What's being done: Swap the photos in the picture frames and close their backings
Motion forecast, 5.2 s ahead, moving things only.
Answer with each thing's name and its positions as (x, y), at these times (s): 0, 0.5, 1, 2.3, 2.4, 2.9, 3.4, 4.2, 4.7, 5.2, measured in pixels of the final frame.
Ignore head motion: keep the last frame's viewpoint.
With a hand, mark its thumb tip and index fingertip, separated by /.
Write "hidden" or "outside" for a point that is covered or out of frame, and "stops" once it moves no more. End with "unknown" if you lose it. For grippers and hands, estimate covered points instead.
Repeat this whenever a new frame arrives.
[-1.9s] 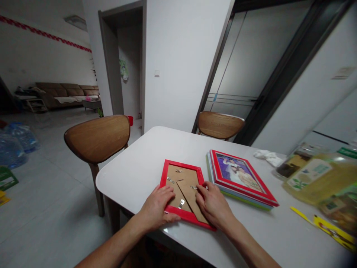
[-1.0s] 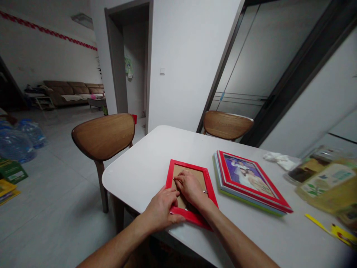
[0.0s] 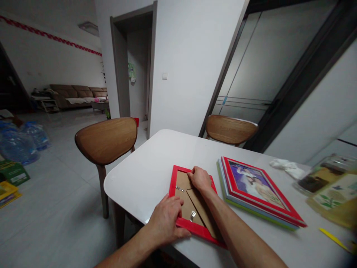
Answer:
red picture frame: (195, 202) (196, 194) (178, 185) (259, 181) (260, 181) (212, 161) (197, 154) stops
brown backing board: (195, 202) (196, 194) hidden hidden hidden hidden hidden hidden hidden hidden
photo of couple in red dress and dark suit: hidden hidden (180, 183) (260, 180) (262, 180) (213, 160) (200, 152) stops
stack of picture frames with purple photo on top: (257, 188) (257, 188) (257, 188) (257, 188) (265, 199) (214, 174) (198, 159) stops
left hand: (190, 240)/(184, 219) (189, 226)/(184, 211) (172, 189)/(163, 166) (254, 200)/(243, 175) (250, 202)/(242, 177) (196, 178)/(196, 163) (177, 171)/(172, 157) (227, 163)/(209, 142) (195, 147)/(212, 172) (190, 170)/(199, 178)
right hand: (189, 171)/(191, 173) (220, 192)/(216, 183) (184, 187)/(182, 176) (295, 199)/(292, 183) (294, 202)/(288, 189) (233, 176)/(227, 169) unknown

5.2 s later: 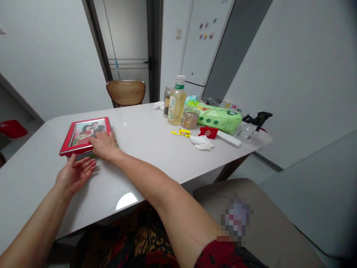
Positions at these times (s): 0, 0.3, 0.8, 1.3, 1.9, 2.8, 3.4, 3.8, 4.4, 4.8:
red picture frame: (88, 134) (91, 142) (105, 169) (109, 186) (110, 186) (104, 188) (103, 187) (104, 188) (103, 184) (102, 185)
brown backing board: hidden hidden (65, 178) (91, 191) (93, 192) (87, 192) (84, 191) (94, 190) (89, 187) (83, 187)
photo of couple in red dress and dark suit: (88, 132) (92, 140) hidden hidden hidden hidden hidden hidden hidden hidden
left hand: (76, 156)/(88, 157) (82, 154)/(83, 150) (89, 206)/(90, 181) (120, 211)/(125, 194) (85, 208)/(75, 188) (79, 205)/(75, 188) (79, 205)/(75, 188) (78, 206)/(75, 189) (79, 201)/(76, 186) (82, 199)/(75, 187)
right hand: (92, 145)/(90, 144) (85, 164)/(84, 157) (117, 140)/(119, 134) (122, 172)/(119, 159) (123, 173)/(119, 168) (82, 186)/(84, 189) (98, 204)/(94, 206) (96, 167)/(99, 168) (104, 189)/(105, 178) (104, 185)/(102, 176)

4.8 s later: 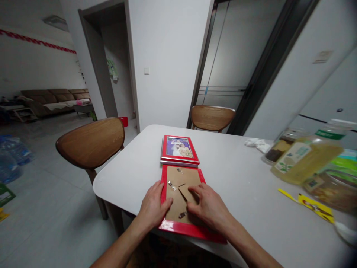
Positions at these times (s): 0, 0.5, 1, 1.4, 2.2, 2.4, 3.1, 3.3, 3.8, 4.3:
red picture frame: (187, 199) (187, 207) (185, 200) (197, 199) (193, 202) (193, 203) (191, 201) stops
brown backing board: (185, 194) (165, 180) (138, 191) (135, 189) stops
photo of couple in red dress and dark suit: hidden hidden hidden hidden (161, 190) (163, 192) (165, 193) (165, 193) (165, 188) (189, 186)
white paper sheet: hidden hidden (185, 199) (194, 196) hidden hidden hidden hidden hidden (201, 172)
left hand: (169, 198)/(164, 183) (151, 176)/(151, 177) (129, 182)/(127, 179) (186, 220)/(180, 189) (149, 198)/(146, 180) (147, 205)/(147, 188) (150, 220)/(155, 195) (154, 219)/(158, 197) (154, 206)/(154, 180) (173, 194)/(165, 179)
right hand: (190, 200)/(187, 190) (186, 189)/(186, 177) (207, 196)/(206, 182) (213, 191)/(216, 177) (214, 194)/(214, 183) (213, 194)/(213, 185) (182, 202)/(180, 190) (176, 204)/(175, 193) (167, 212)/(169, 188) (198, 192)/(191, 182)

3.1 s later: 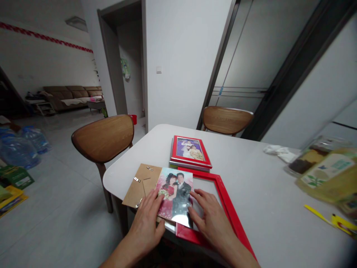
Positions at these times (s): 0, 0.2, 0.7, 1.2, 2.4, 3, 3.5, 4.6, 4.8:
photo of couple in red dress and dark suit: (175, 195) (175, 194) (175, 190) (203, 190) (214, 208) (208, 203) (209, 202) hidden hidden
white paper sheet: hidden hidden hidden (217, 177) (209, 199) (205, 197) (204, 198) (200, 200) (200, 200)
left hand: (158, 220)/(165, 196) (162, 220)/(167, 198) (164, 207)/(165, 181) (185, 197)/(177, 181) (193, 214)/(187, 186) (206, 239)/(202, 205) (200, 232)/(208, 216) (202, 228)/(210, 226) (195, 222)/(202, 213)
right hand: (192, 206)/(191, 193) (187, 207)/(185, 195) (177, 215)/(179, 190) (213, 198)/(205, 186) (231, 210)/(222, 189) (227, 206)/(221, 188) (228, 207)/(219, 192) (222, 208)/(216, 198) (225, 212)/(220, 203)

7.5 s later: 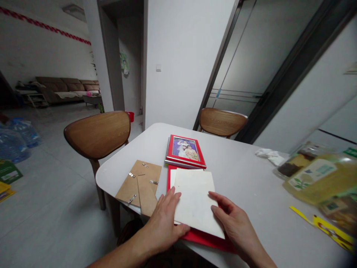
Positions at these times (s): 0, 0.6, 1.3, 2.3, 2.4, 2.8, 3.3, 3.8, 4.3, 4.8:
red picture frame: (195, 203) (195, 203) (191, 201) (194, 204) (194, 204) (194, 204) (190, 199) (184, 195) (186, 195) (187, 196)
brown backing board: (141, 184) (141, 184) (141, 184) (144, 186) (154, 191) (191, 200) (189, 197) (184, 194) stops
white paper sheet: (197, 200) (195, 201) (190, 198) (194, 201) (194, 201) hidden hidden hidden hidden hidden
left hand: (185, 229)/(180, 194) (183, 233)/(181, 200) (186, 232)/(186, 213) (132, 206)/(134, 191) (146, 215)/(145, 196) (188, 230)/(187, 212) (185, 246)/(181, 225) (178, 229)/(173, 214) (175, 233)/(175, 197) (175, 233)/(173, 194)
right hand: (213, 204)/(209, 193) (209, 206)/(205, 198) (203, 208)/(201, 199) (155, 211)/(151, 188) (172, 218)/(167, 194) (217, 231)/(207, 213) (198, 220)/(190, 209) (183, 229)/(176, 214) (197, 199)/(195, 193) (203, 194)/(197, 193)

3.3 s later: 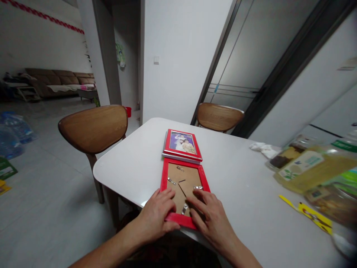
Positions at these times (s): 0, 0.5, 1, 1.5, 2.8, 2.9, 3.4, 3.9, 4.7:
red picture frame: (185, 189) (180, 185) (182, 186) (183, 187) (181, 188) (180, 187) (181, 189) (184, 191) (193, 175)
left hand: (180, 233)/(177, 214) (174, 218)/(169, 204) (171, 222)/(172, 189) (171, 222)/(170, 186) (173, 226)/(170, 188) (173, 225)/(170, 190) (173, 226)/(168, 201) (182, 233)/(180, 208) (187, 185)/(170, 160)
right hand: (193, 209)/(186, 199) (178, 218)/(173, 204) (193, 190)/(191, 185) (198, 186)/(192, 185) (167, 177)/(167, 182) (166, 178)/(167, 184) (177, 164)/(178, 167) (187, 163)/(187, 164) (211, 185)/(214, 177)

